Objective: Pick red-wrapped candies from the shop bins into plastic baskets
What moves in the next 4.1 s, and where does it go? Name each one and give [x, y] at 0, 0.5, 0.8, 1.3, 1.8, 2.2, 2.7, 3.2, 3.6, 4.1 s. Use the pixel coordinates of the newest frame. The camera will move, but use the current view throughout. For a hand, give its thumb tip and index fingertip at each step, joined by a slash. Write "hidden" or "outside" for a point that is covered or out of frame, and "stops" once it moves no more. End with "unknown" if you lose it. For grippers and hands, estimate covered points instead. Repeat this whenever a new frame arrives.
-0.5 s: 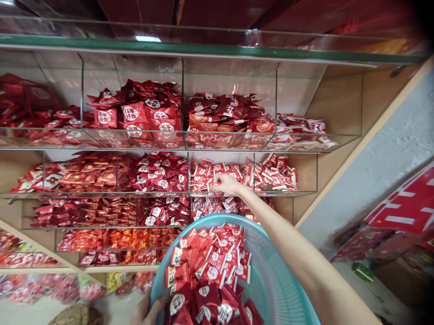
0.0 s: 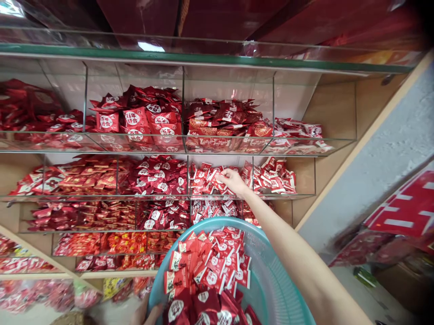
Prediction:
bunch of red-and-white candy packets: [220, 178] [225, 188] [216, 257] hidden hidden hidden hidden hidden hidden hidden
small red-and-white candy packet: hidden hidden hidden hidden hidden [212, 246] [221, 229] [217, 224] hidden hidden
right hand: [215, 176]/[221, 178] [225, 181]/[228, 186] [207, 252]/[217, 252] [211, 250]/[220, 249] [208, 248]/[214, 246] [209, 248]/[211, 247] [219, 223]/[224, 228] [215, 221]/[216, 222] [208, 237]/[209, 237] [202, 283]/[201, 262]

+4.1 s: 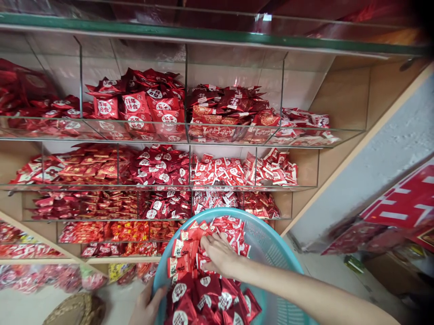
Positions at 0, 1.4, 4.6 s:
right hand: [203, 268]/[202, 249] [219, 247]/[217, 246] [218, 238]/[223, 234]

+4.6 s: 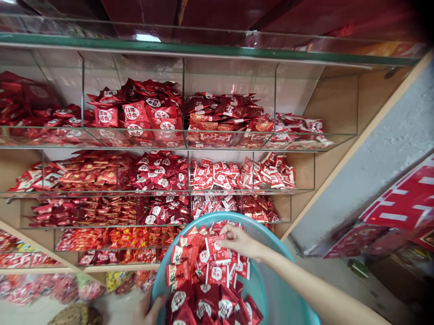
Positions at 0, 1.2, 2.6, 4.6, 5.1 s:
handful of red-and-white candy packets: hidden hidden [225, 177] [224, 176] [220, 238]
right hand: [217, 244]/[222, 239] [230, 229]/[232, 230] [221, 175]/[228, 177] [218, 176]/[227, 179] [219, 254]/[226, 241]

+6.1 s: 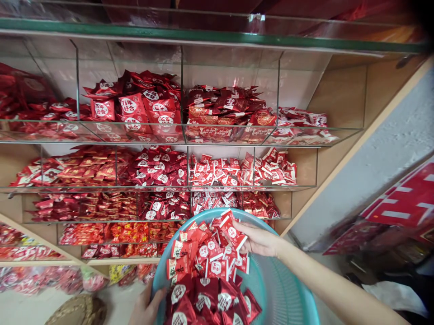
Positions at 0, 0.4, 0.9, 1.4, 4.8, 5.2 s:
handful of red-and-white candy packets: [232, 232] [220, 246] [214, 255] [222, 236] hidden hidden
right hand: [231, 222]/[229, 234] [217, 259]/[224, 251] [212, 267]/[217, 251] [223, 247]/[224, 231] [226, 260]/[219, 245] [224, 262]/[216, 245]

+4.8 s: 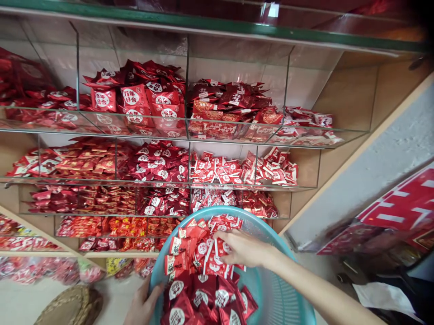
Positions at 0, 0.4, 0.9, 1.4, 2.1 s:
right hand: [224, 257]/[217, 242] [222, 260]/[214, 243] [223, 220]/[223, 206] [211, 268]/[211, 251] [221, 251]/[223, 248]

